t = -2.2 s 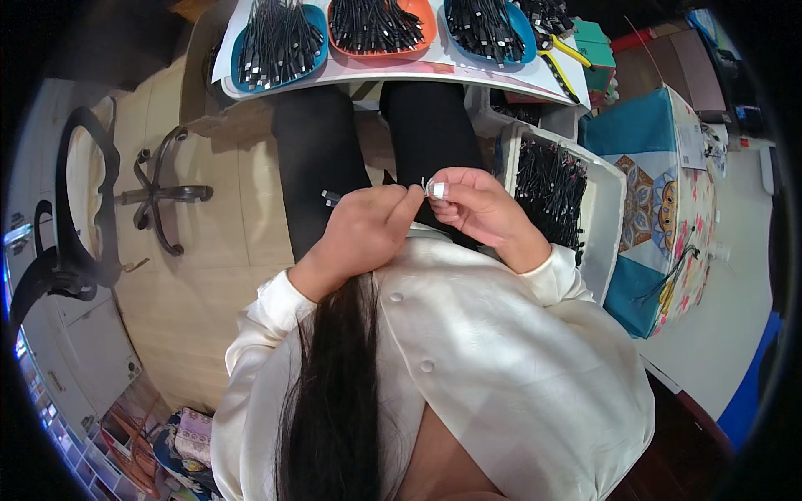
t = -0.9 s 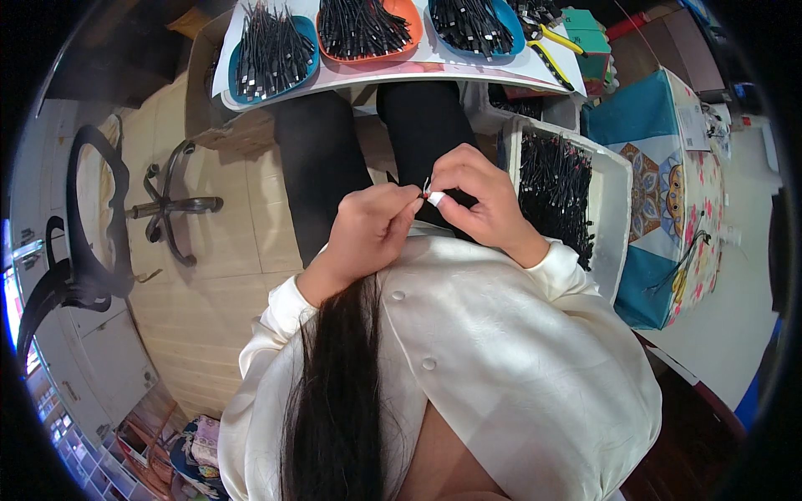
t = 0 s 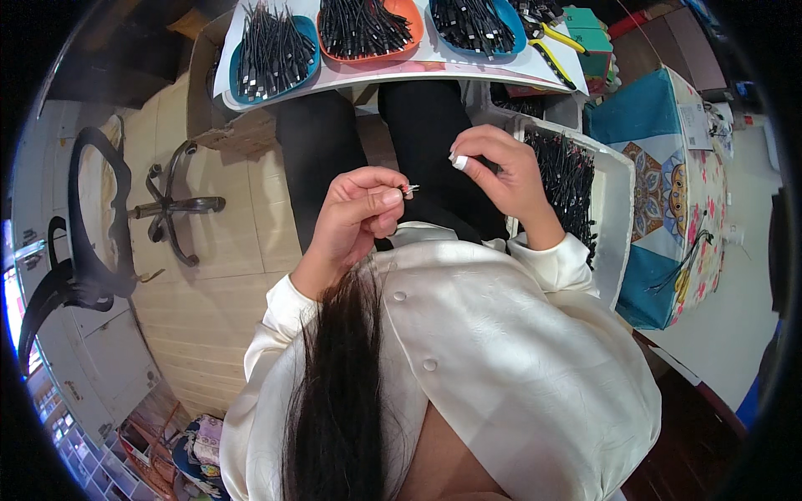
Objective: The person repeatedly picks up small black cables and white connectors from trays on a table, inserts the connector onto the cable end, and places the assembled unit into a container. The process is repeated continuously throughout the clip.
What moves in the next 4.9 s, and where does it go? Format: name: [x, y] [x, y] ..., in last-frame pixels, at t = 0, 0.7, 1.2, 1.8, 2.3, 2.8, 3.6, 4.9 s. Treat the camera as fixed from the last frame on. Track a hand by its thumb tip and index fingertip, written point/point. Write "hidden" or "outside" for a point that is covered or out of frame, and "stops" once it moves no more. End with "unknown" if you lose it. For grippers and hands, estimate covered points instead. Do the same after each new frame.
black multi-connector cable bundle: [405, 190] [416, 201] [406, 198] [403, 194] [413, 179] outside outside outside
left hand: [396, 195]/[407, 189] [407, 205]/[419, 196] [396, 199]/[407, 192] [408, 204]/[417, 191] [405, 187]/[411, 173] [353, 9]/outside outside outside
right hand: [457, 168]/[453, 153] [437, 200]/[437, 190] [443, 190]/[436, 175] [428, 200]/[425, 186] [431, 180]/[433, 165] [425, 135]/[421, 124] [421, 146]/[417, 135] [421, 147]/[418, 133]

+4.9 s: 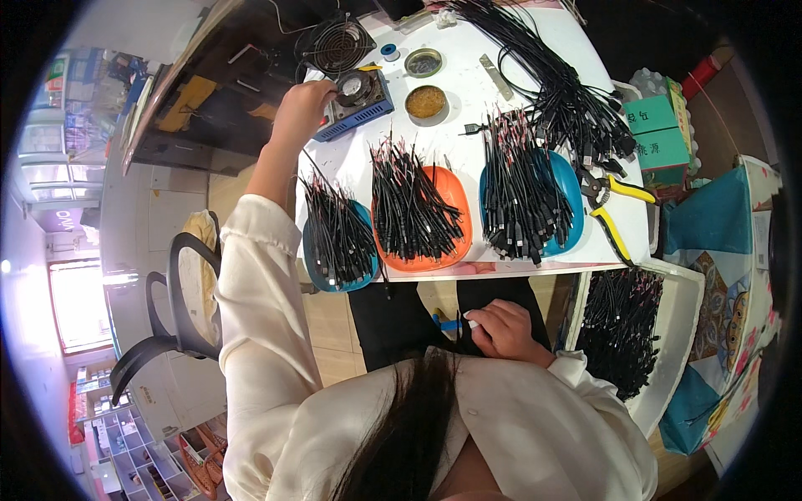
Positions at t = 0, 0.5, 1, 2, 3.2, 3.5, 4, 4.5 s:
black multi-connector cable bundle: [326, 115] [328, 115] [330, 113] [600, 366] hidden hidden hidden hidden
short black connector cable: hidden hidden hidden hidden hidden [340, 193] [317, 237] [348, 301]
short black connector cable: hidden hidden hidden hidden hidden [418, 191] [426, 171] [393, 267]
left hand: [332, 95]/[333, 89] [334, 97]/[336, 89] [333, 93]/[335, 90] [556, 465]/[605, 403] [350, 214]/[342, 217] [357, 199]/[349, 204] [297, 220]/[305, 214] [332, 287]/[343, 280]
right hand: [474, 327]/[472, 314] [475, 326]/[474, 314] [475, 327]/[473, 313] [569, 408]/[576, 381] [436, 229]/[454, 230] [416, 195]/[434, 196] [425, 173]/[436, 175] [392, 256]/[392, 243]

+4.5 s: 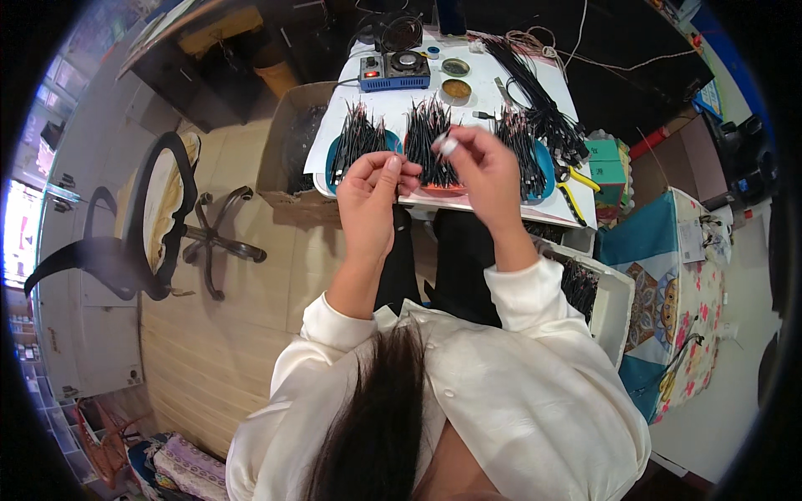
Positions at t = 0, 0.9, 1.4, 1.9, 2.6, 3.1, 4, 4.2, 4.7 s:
short black connector cable: [400, 175] [450, 264] [460, 253] [461, 265] [470, 266] [457, 235] [466, 231] [466, 231] [464, 239]
short black connector cable: [441, 160] [465, 256] [465, 250] [464, 262] hidden hidden hidden hidden hidden
short black connector cable: hidden hidden hidden hidden hidden [531, 156] [468, 242] stops
left hand: [394, 157]/[403, 156] [454, 239]/[463, 237] [458, 248]/[462, 251] [455, 256]/[461, 264] [470, 268]/[478, 260] [457, 236]/[465, 236] [461, 237]/[471, 226] [462, 237]/[471, 227] [461, 243]/[468, 237]
right hand: [446, 149]/[446, 143] [482, 243]/[478, 235] [474, 248]/[476, 236] [472, 253]/[474, 242] [487, 254]/[462, 238] [533, 153]/[538, 157] [461, 254]/[469, 248] [468, 254]/[471, 244] [479, 240]/[483, 229]

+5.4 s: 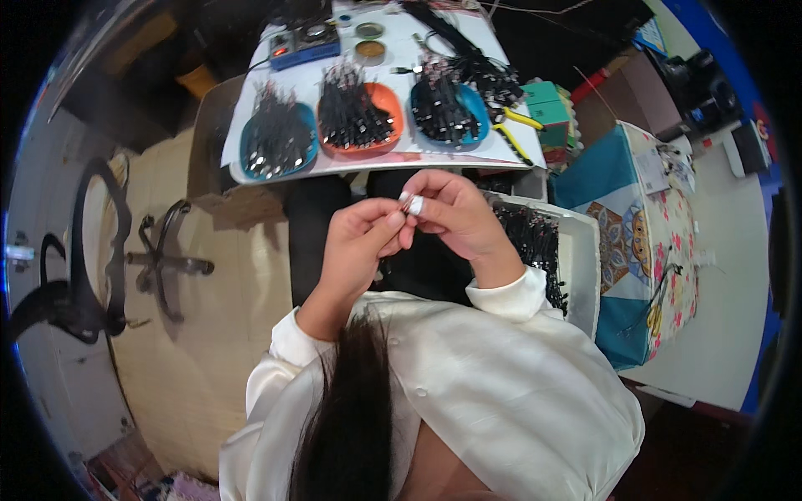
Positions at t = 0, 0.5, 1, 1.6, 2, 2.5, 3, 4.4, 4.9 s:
short black connector cable: [403, 214] [397, 201] [392, 199] [384, 199] [343, 178] [336, 217] [354, 194] [381, 208] [399, 228]
long black USB cable: hidden hidden [476, 59] [484, 33] [391, 169] [370, 175] [376, 231] [389, 209] hidden
left hand: [398, 214]/[409, 215] [397, 203]/[408, 207] [392, 201]/[402, 206] [383, 203]/[396, 206] [324, 139]/[344, 136] [330, 221]/[348, 220] [350, 198]/[369, 195] [380, 215]/[393, 207] [394, 234]/[407, 234]
right hand: [413, 203]/[406, 197] [450, 110]/[443, 106] [475, 51]/[487, 55] outside [393, 186]/[401, 179] [401, 167]/[388, 155] [401, 190]/[394, 182] [401, 198]/[394, 189] [408, 215]/[396, 209]

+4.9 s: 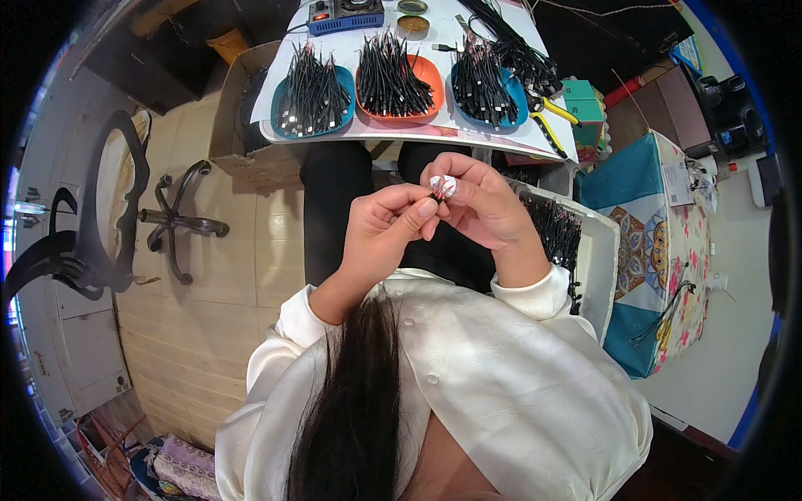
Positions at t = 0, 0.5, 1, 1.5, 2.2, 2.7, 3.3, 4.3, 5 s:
short black connector cable: [435, 198] [422, 198] [420, 218] [404, 233] [420, 237] [415, 238] [421, 242] [414, 246] [410, 246]
left hand: [430, 203]/[442, 206] [423, 203]/[431, 208] [421, 223]/[427, 230] [402, 234]/[407, 244] [416, 248]/[420, 233] [418, 248]/[418, 242] [420, 245]/[426, 253] [408, 246]/[416, 244] [405, 244]/[413, 241]
right hand: [447, 184]/[434, 178] [440, 171]/[433, 175] [427, 202]/[427, 219] [432, 238]/[423, 216] [437, 237]/[436, 232] [443, 240]/[443, 225] [446, 241]/[442, 230] [438, 240]/[436, 231] [427, 245]/[427, 235]

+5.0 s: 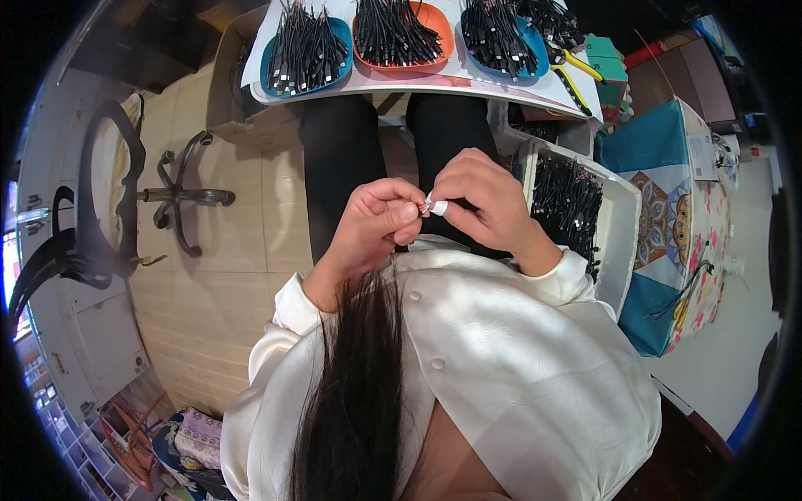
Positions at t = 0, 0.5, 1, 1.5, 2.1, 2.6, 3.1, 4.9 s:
short black connector cable: [420, 209] [418, 203] [416, 200] [425, 212] [416, 194] [412, 84] outside outside
left hand: [413, 208]/[422, 203] [417, 206]/[424, 203] [419, 207]/[424, 200] [413, 208]/[423, 208] [416, 198]/[425, 189] [404, 87]/[412, 86] outside outside
right hand: [438, 208]/[438, 197] [449, 201]/[446, 189] [434, 204]/[432, 195] [439, 211]/[436, 197] [443, 197]/[438, 175] [462, 115]/[451, 105] [406, 166]/[399, 152] [405, 169]/[399, 157]

